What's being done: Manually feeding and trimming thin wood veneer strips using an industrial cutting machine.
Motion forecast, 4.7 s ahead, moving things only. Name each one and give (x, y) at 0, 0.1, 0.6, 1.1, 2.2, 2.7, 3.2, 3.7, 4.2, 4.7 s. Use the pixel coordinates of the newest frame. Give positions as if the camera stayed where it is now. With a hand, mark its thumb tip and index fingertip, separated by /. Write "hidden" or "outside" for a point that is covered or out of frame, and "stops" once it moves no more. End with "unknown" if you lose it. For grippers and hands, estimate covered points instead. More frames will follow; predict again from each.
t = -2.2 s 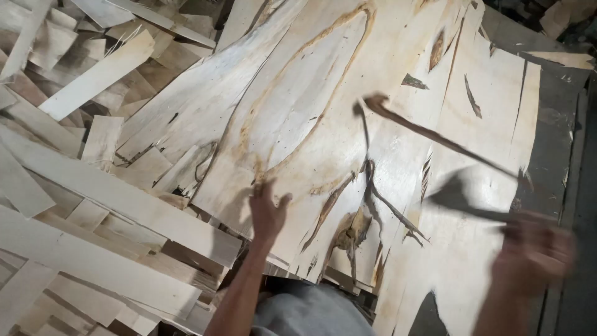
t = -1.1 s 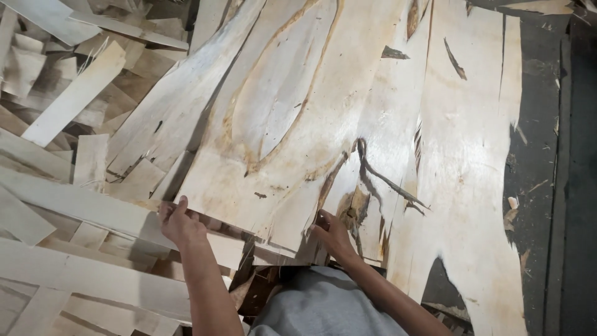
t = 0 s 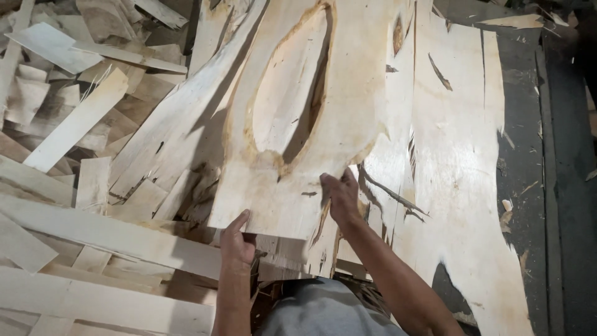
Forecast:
wide veneer sheet with oval hole: (303, 103) (310, 100) (348, 108) (455, 147) (462, 179) (472, 172) (498, 191) (484, 195) (550, 214) (501, 184)
narrow yellow-edged veneer piece: (285, 93) (285, 93) (285, 93) (285, 93) (364, 145) (393, 141) (410, 143) (390, 138) (415, 146) (429, 166)
left hand: (246, 214)/(249, 212) (261, 211)/(262, 207) (311, 228)/(312, 223) (343, 279)/(350, 258) (317, 209)/(307, 198) (353, 196)/(338, 182) (356, 197)/(352, 189) (338, 199)/(323, 187) (362, 197)/(354, 190) (381, 225)/(372, 218)
right hand: (325, 178)/(328, 173) (342, 170)/(342, 169) (377, 179)/(383, 174) (514, 241)/(522, 236) (504, 287)/(523, 294) (398, 257)/(419, 237) (439, 261)/(448, 239) (429, 289)/(436, 266) (573, 310)/(578, 285) (470, 213)/(474, 196)

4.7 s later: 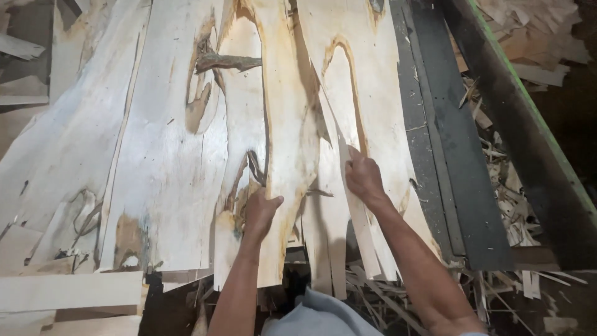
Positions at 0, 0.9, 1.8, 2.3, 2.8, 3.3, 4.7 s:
wide veneer sheet with oval hole: (364, 131) (363, 185) (414, 184) (359, 180) (368, 190) (386, 197) (442, 198)
green cutter blade lever with black handle: (522, 107) (522, 107) (522, 107) (522, 107) (522, 107) (522, 107) outside
left hand: (282, 198)/(274, 195) (341, 209)/(337, 198) (450, 216)/(453, 192) (325, 279)/(298, 266) (330, 275)/(325, 269) (347, 282)/(343, 277) (414, 282)/(406, 270)
right hand: (347, 162)/(348, 147) (369, 289)/(371, 255) (493, 239)/(487, 225) (424, 269)/(441, 248) (441, 282)/(438, 271) (455, 298)/(451, 291) outside/(591, 289)

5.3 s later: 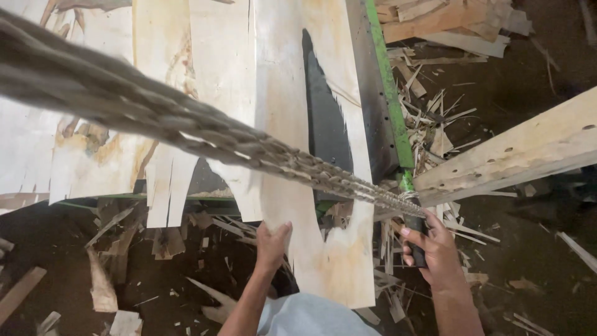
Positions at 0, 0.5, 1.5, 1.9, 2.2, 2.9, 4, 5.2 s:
wide veneer sheet with oval hole: (317, 135) (318, 140) (329, 126) (330, 126) (329, 123) (326, 123) (330, 115) (367, 169)
green cutter blade lever with black handle: (390, 93) (395, 107) (385, 104) (382, 96) (380, 91) (370, 92) (370, 102) (430, 88)
left hand: (290, 224)/(289, 216) (302, 227)/(304, 223) (324, 201)/(326, 199) (326, 190)/(327, 189) (326, 186)/(328, 185) (325, 180)/(326, 180) (332, 173)/(327, 175) (323, 223)/(314, 196)
right hand: (404, 232)/(411, 209) (401, 234)/(406, 212) (391, 242)/(395, 216) (388, 238)/(396, 214) (390, 233)/(400, 208) (373, 232)/(389, 207) (367, 237)/(380, 220) (334, 250)/(346, 240)

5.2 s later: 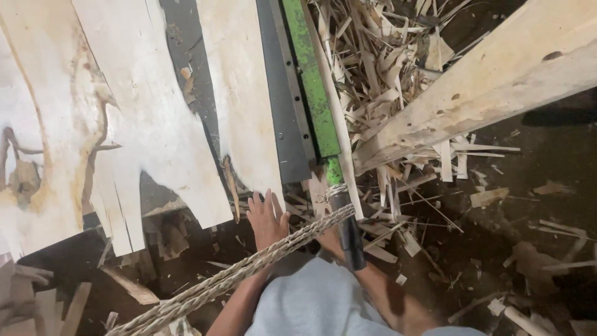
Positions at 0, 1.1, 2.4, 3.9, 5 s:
wide veneer sheet with oval hole: (340, 121) (366, 138) (170, 44) outside outside
green cutter blade lever with black handle: (312, 84) (312, 84) (312, 84) (312, 84) (239, 67)
long pale veneer strip: (241, 93) (219, 101) (219, 101) (235, 90) (263, 98)
left hand: (288, 215)/(268, 192) (325, 155)/(330, 146) outside (237, 151)/(231, 130) (264, 218)/(250, 190)
right hand: (318, 227)/(330, 211) (406, 213)/(410, 208) (266, 198)/(275, 156) (273, 228)/(274, 201) (336, 243)/(344, 217)

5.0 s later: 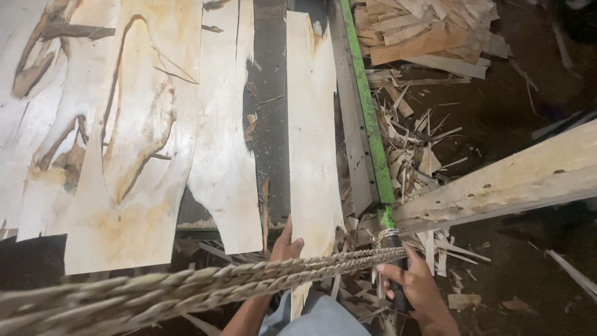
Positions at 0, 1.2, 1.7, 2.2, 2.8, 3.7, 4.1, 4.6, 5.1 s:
green cutter blade lever with black handle: (367, 112) (358, 123) (358, 120) (358, 117) (347, 122) (346, 141) (355, 138) (368, 139) (368, 139)
long pale veneer strip: (312, 145) (325, 139) (323, 141) (323, 146) (323, 143) (322, 146) (314, 152) (305, 140) (190, 155)
left hand: (299, 239)/(291, 213) (320, 207)/(311, 190) (321, 206)/(311, 189) (320, 204)/(310, 187) (324, 202)/(313, 186) (325, 204)/(311, 181) (315, 200)/(312, 194) (324, 194)/(320, 184) (273, 183)/(267, 184)
right hand: (380, 267)/(383, 250) (375, 268)/(376, 247) (370, 263)/(370, 243) (369, 257)/(373, 236) (356, 250)/(366, 234) (349, 257)/(357, 245) (363, 253)/(371, 243) (330, 264)/(328, 259) (395, 233)/(387, 229)

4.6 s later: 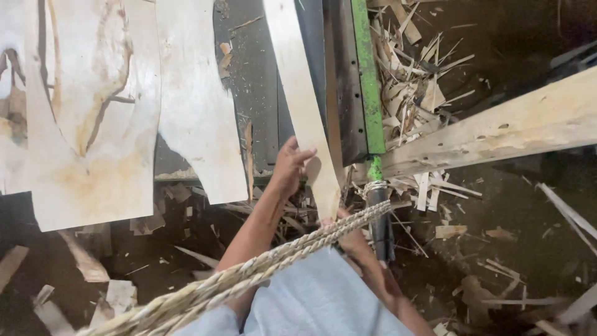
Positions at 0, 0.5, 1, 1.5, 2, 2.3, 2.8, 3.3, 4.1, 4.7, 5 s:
green cutter blade lever with black handle: (367, 75) (367, 75) (364, 88) (364, 80) (345, 92) (359, 84) (361, 90) stops
long pale veneer strip: (297, 84) (164, 109) (150, 140) (156, 121) (161, 118) (133, 123) (117, 147) hidden hidden hidden hidden
left hand: (315, 149)/(311, 137) (259, 138)/(252, 138) (243, 137)/(239, 139) (251, 114)/(247, 118) (254, 113)/(247, 118) (257, 127)/(251, 128) (247, 197)/(247, 194) (115, 238)/(132, 225) (305, 142)/(295, 127) (303, 147)/(290, 133) (302, 147)/(289, 132)
right hand: (324, 221)/(323, 215) (394, 190)/(385, 184) (362, 225)/(383, 192) (367, 222)/(387, 187) (344, 218)/(361, 194) (379, 217)/(374, 205) (311, 213)/(310, 209) (216, 242)/(215, 231) (335, 204)/(337, 200) (338, 186)/(344, 185) (345, 167)/(350, 166)

